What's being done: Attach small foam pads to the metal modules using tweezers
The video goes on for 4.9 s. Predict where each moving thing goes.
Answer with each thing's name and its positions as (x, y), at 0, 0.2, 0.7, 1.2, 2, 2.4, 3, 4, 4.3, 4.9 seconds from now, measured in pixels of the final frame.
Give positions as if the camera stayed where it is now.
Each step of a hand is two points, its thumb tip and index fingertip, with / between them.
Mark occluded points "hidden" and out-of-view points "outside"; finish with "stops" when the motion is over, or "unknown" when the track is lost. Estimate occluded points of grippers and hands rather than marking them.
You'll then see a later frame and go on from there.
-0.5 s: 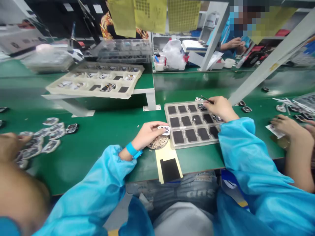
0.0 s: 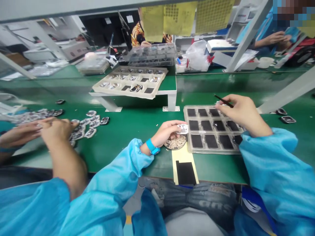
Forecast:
black tweezers: (224, 101) (208, 115) (198, 122) (199, 121) (198, 121) (196, 121) (197, 120) (196, 122) (200, 119) (193, 128)
small circuit board module: (218, 107) (194, 123) (187, 128) (186, 125) (186, 126) (186, 126) (187, 126) (185, 127) (186, 127) (183, 129)
left hand: (184, 129)/(187, 125) (186, 126)/(186, 123) (182, 125)/(184, 119) (189, 132)/(186, 118) (188, 131)/(187, 118) (189, 132)/(188, 120) (190, 128)/(189, 120) (187, 129)/(187, 125) stops
right hand: (216, 106)/(219, 105) (198, 118)/(199, 117) (190, 126)/(191, 131) (189, 124)/(195, 133) (189, 124)/(194, 132) (188, 128)/(192, 126) (188, 128)/(188, 124) (187, 129)/(188, 127) (191, 124)/(191, 122) (189, 131)/(187, 128)

